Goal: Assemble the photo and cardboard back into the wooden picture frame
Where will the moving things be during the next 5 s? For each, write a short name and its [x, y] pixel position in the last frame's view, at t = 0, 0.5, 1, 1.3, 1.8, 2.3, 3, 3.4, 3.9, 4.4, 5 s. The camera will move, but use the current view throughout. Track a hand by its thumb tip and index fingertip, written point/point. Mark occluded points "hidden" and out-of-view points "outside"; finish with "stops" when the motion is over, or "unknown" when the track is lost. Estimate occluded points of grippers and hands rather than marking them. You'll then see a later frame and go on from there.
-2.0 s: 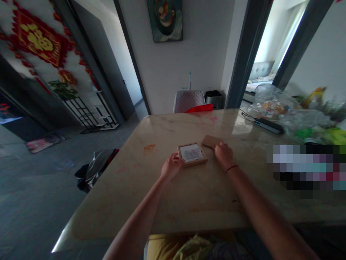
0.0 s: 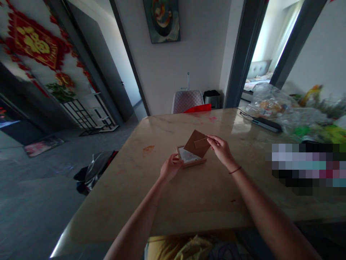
brown cardboard backing: [198, 144] [193, 146] [195, 149] [191, 149] [191, 149] [190, 152] stops
left hand: [182, 160]/[178, 155] [182, 161]/[178, 155] [182, 161]/[178, 155] [179, 160]/[178, 155] [184, 160]/[179, 155] [185, 164]/[178, 155] [187, 164]/[181, 153] [187, 164]/[183, 154] [180, 159]/[180, 154] [185, 163]/[182, 158] [185, 167]/[182, 158]
right hand: [208, 140]/[205, 137] [202, 144]/[201, 139] [203, 143]/[202, 138] [200, 146]/[199, 139] [199, 145]/[199, 139] [198, 149]/[197, 145] [201, 153]/[193, 148] [198, 153]/[193, 149] [205, 148]/[200, 145] [204, 151]/[199, 153] [196, 158]/[197, 148]

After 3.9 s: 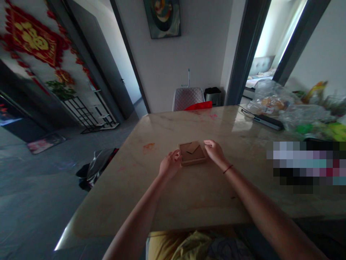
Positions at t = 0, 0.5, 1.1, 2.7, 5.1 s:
left hand: [180, 156]/[181, 152] [185, 161]/[182, 155] [185, 164]/[183, 155] [185, 165]/[185, 155] unknown
right hand: [205, 145]/[201, 142] [204, 148]/[200, 150] [196, 155]/[198, 146] [192, 150]/[190, 151] [191, 164]/[192, 146]

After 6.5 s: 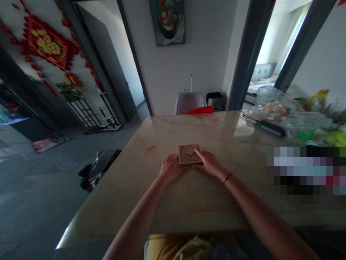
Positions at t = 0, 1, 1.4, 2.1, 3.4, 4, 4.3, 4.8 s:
wooden picture frame with photo: [190, 155] [188, 152] [189, 155] [190, 156] [190, 156] [189, 156] [187, 150] [187, 147]
left hand: [188, 168]/[180, 156] [186, 159]/[172, 141] [183, 155]/[182, 151] [185, 160]/[181, 157] [172, 147]/[177, 157] [184, 165]/[179, 155] [185, 163]/[177, 148] [183, 161]/[174, 145]
right hand: [193, 167]/[195, 150] [194, 164]/[191, 157] [192, 161]/[191, 157] [195, 153]/[198, 153] [203, 146]/[205, 157] [197, 155]/[197, 155] [198, 154]/[197, 146] [199, 156]/[197, 144]

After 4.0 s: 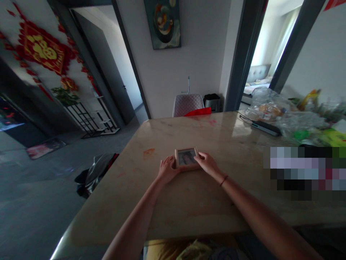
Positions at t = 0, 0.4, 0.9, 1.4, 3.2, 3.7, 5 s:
wooden picture frame with photo: [187, 158] [185, 153] [184, 150] [181, 145] [178, 165] [175, 152] [186, 157]
brown cardboard backing: hidden hidden hidden hidden hidden [177, 154] [186, 156]
left hand: [182, 168]/[176, 158] [183, 166]/[174, 151] [181, 164]/[171, 148] [180, 158]/[172, 144] unknown
right hand: [195, 157]/[194, 157] [196, 156]/[194, 148] [197, 158]/[194, 146] [195, 154]/[192, 141] [194, 156]/[189, 149] [193, 154]/[190, 150] [198, 146]/[199, 152]

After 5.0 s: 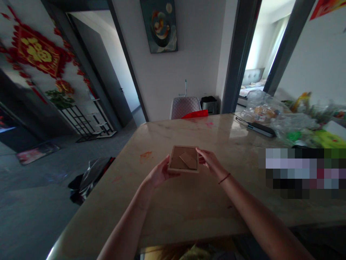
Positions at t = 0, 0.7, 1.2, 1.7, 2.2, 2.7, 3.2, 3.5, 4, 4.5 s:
wooden picture frame with photo: [184, 160] [185, 162] [190, 172] [189, 173] [189, 172] [188, 172] [185, 166] stops
brown cardboard backing: [184, 159] [185, 162] [191, 170] [190, 170] [189, 170] [188, 170] [185, 164] [185, 162] [187, 160] [203, 147]
left hand: [170, 157]/[178, 159] [182, 165]/[181, 159] [188, 174]/[187, 167] [188, 178]/[188, 166] [187, 174]/[187, 165] [184, 165]/[187, 165] [177, 158]/[180, 163] [177, 158]/[177, 162] stops
right hand: [196, 149]/[196, 155] [192, 153]/[193, 146] [189, 157]/[190, 158] [191, 157]/[191, 160] [190, 156]/[191, 158] [191, 155]/[190, 157] [184, 164]/[186, 160] [183, 165]/[185, 155] [188, 159]/[188, 156] [207, 144]/[198, 144]

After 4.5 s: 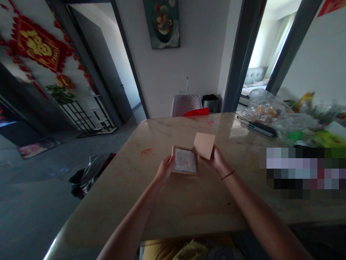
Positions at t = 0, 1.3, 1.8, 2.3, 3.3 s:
brown cardboard backing: [204, 145] [209, 143] [209, 150] [212, 151] [212, 151]
right hand: [208, 142]/[199, 142] [209, 145]/[211, 144] [213, 148]/[216, 140] [198, 151]/[197, 149] [185, 159]/[183, 161]

